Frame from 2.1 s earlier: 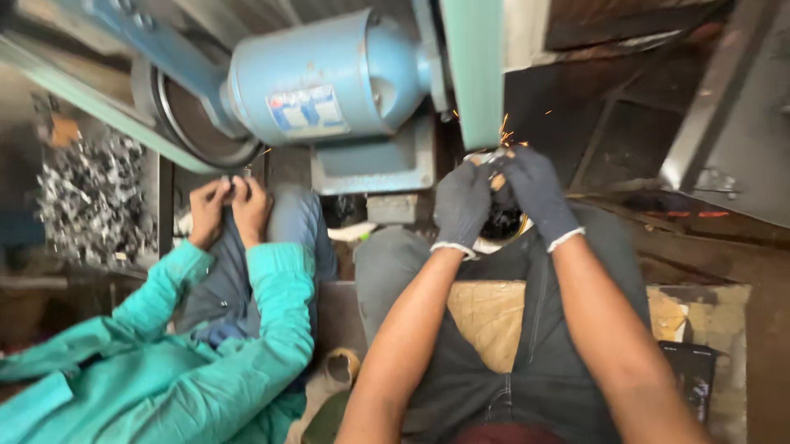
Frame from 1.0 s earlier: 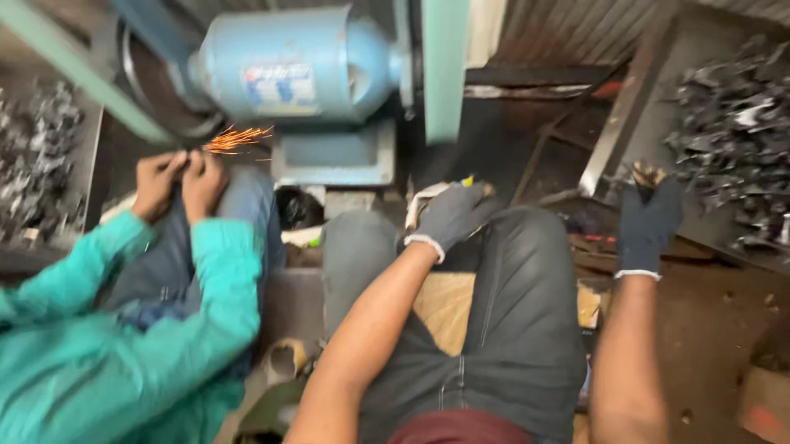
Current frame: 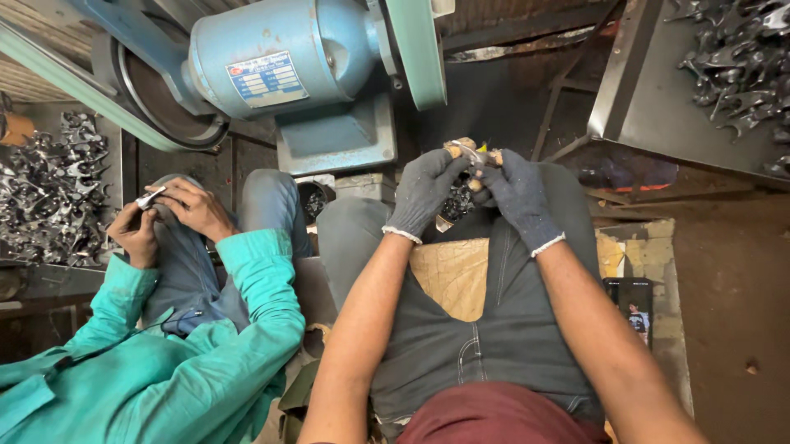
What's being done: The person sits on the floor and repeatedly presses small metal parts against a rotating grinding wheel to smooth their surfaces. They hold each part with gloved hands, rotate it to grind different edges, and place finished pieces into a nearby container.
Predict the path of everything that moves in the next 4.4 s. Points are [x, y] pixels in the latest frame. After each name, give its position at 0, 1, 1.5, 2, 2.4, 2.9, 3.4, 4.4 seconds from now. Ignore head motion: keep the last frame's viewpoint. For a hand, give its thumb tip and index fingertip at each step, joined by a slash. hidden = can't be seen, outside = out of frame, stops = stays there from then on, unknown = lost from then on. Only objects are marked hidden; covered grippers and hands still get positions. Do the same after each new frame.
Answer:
small forked metal part: [472, 157] [450, 126] [445, 145] hidden hidden hidden hidden hidden
small forked metal part: hidden hidden hidden [646, 108] [464, 171] [476, 161] [467, 168] [475, 165]
left hand: [466, 159]/[456, 165] [440, 136]/[441, 141] [468, 164]/[459, 164] [496, 179]/[489, 156] [465, 181]/[454, 170] [465, 188]/[455, 175] [459, 183]/[453, 170] [464, 170]/[460, 163]
right hand: [480, 168]/[479, 164] [464, 131]/[463, 127] [694, 72]/[723, 36] [643, 112]/[650, 96] [473, 179]/[469, 160] [478, 174]/[470, 156] [478, 172]/[457, 156] [476, 175]/[479, 166]

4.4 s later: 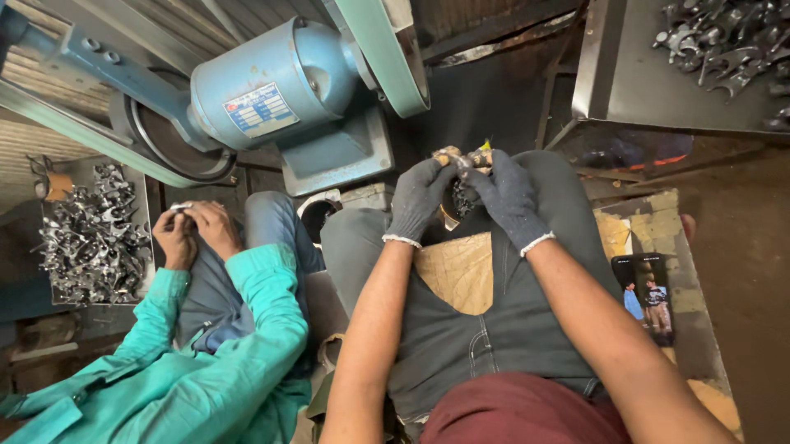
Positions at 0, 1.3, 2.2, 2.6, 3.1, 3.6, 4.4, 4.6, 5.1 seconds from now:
small forked metal part: [465, 162] [443, 150] hidden hidden hidden hidden hidden hidden hidden
small forked metal part: hidden hidden [491, 152] [471, 170] [465, 169] [431, 134] [442, 153] hidden hidden
small forked metal part: hidden hidden [641, 47] [641, 47] [641, 47] [641, 47] [641, 47] [588, 83] [470, 163]
left hand: [454, 168]/[452, 162] [430, 150]/[423, 160] [482, 166]/[491, 163] [458, 179]/[459, 162] [457, 172]/[457, 160] [429, 137]/[426, 145] [438, 153]/[429, 159] [460, 166]/[452, 168] [470, 167]/[468, 173]
right hand: [468, 171]/[471, 162] [490, 124]/[488, 116] [499, 155]/[499, 124] [477, 179]/[488, 167] [476, 180]/[483, 176] [445, 137]/[444, 137] [525, 91]/[524, 81] [625, 55]/[645, 40] [478, 174]/[501, 141]

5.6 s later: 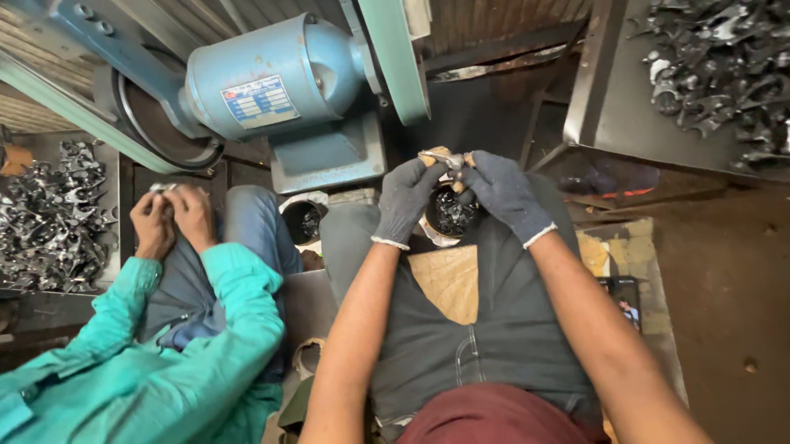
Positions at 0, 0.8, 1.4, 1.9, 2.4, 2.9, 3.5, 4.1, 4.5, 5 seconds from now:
small forked metal part: [448, 160] [439, 137] hidden hidden hidden hidden hidden hidden hidden hidden
small forked metal part: hidden hidden hidden [512, 150] [462, 184] [452, 174] [429, 141] [431, 159] hidden hidden
small forked metal part: hidden hidden hidden [640, 135] [640, 135] [640, 135] [640, 135] [640, 135] [624, 111] [456, 176]
left hand: [439, 168]/[441, 163] [432, 144]/[430, 147] [466, 181]/[455, 186] [471, 184]/[480, 198] [445, 182]/[448, 170] [444, 178]/[443, 183] [425, 146]/[421, 156] [425, 161]/[413, 176] [474, 181]/[467, 180] [455, 178]/[455, 183]
right hand: [464, 170]/[470, 167] [454, 141]/[452, 131] [643, 60]/[642, 49] [518, 163]/[533, 123] [468, 186]/[465, 177] [462, 180]/[466, 176] [442, 142]/[441, 140] [487, 143]/[482, 134] [615, 129]/[634, 125] [471, 177]/[482, 158]

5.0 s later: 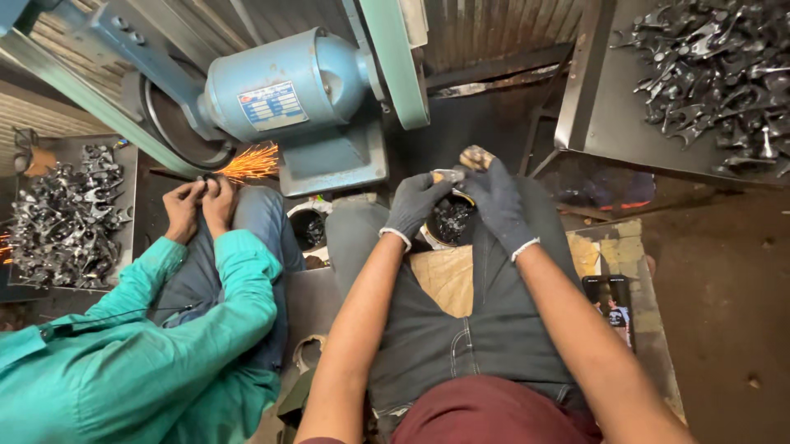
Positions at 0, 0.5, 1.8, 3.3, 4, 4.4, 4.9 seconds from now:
small forked metal part: [451, 176] [437, 162] hidden hidden hidden hidden hidden
small forked metal part: hidden hidden hidden [462, 182] [457, 180] [431, 160] [436, 149]
left hand: [451, 180]/[451, 185] [434, 168]/[425, 177] [462, 189]/[453, 191] [460, 189]/[464, 187] [449, 182]/[449, 184] [428, 156]/[423, 167] [431, 155]/[429, 170]
right hand: [465, 180]/[476, 162] [453, 169]/[455, 171] [635, 78]/[667, 52] [469, 190]/[466, 166] [465, 189]/[475, 187] [442, 162]/[438, 170] [446, 151]/[444, 152]

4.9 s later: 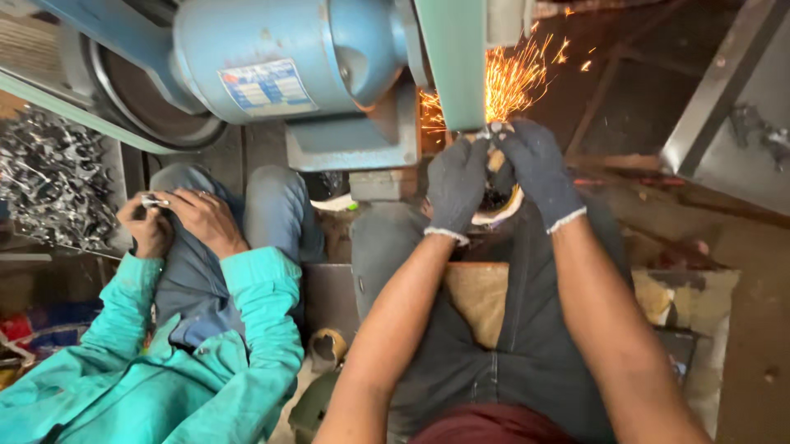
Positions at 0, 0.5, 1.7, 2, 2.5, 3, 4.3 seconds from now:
small forked metal part: [489, 132] [476, 166] hidden hidden hidden hidden hidden
small forked metal part: [746, 122] [746, 122] [518, 185] [494, 157] [483, 131] [493, 168] hidden
left hand: [482, 142]/[474, 157] [477, 164]/[461, 170] [506, 193]/[511, 175] [488, 169]/[477, 173] [477, 140]/[469, 153] [477, 164]/[466, 164] [493, 189]/[492, 185]
right hand: [501, 137]/[499, 133] [643, 122]/[651, 101] [502, 195]/[532, 179] [510, 176]/[506, 178] [495, 136]/[495, 126] [591, 139]/[590, 121] [504, 190]/[519, 180]

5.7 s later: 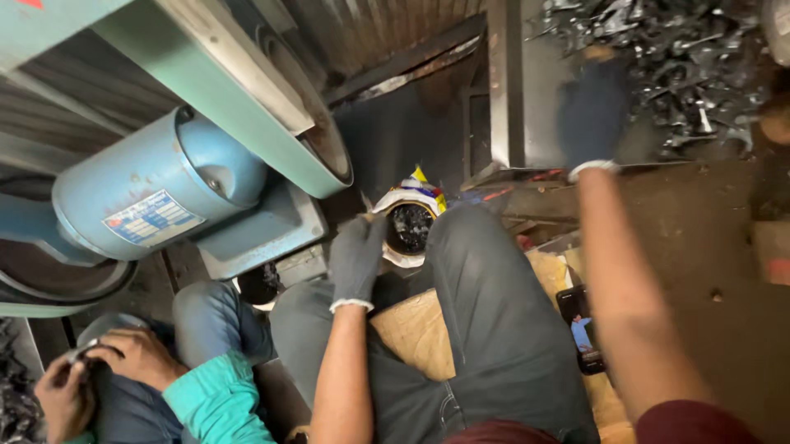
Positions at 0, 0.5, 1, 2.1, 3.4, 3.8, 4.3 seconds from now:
small forked metal part: hidden [552, 114] [407, 233] [362, 205] hidden hidden hidden
small forked metal part: hidden hidden hidden hidden hidden [435, 188] [395, 225]
left hand: [379, 219]/[372, 226] [412, 236]/[405, 235] [404, 244]/[402, 224] [360, 206]/[356, 213] [409, 220]/[403, 227] [418, 230]/[421, 210] [386, 229]/[381, 212]
right hand: [568, 81]/[585, 60] [553, 124]/[568, 106] [416, 244]/[420, 208] [373, 204]/[372, 206] [529, 112]/[537, 92] [448, 182]/[457, 163] [402, 228]/[404, 219]

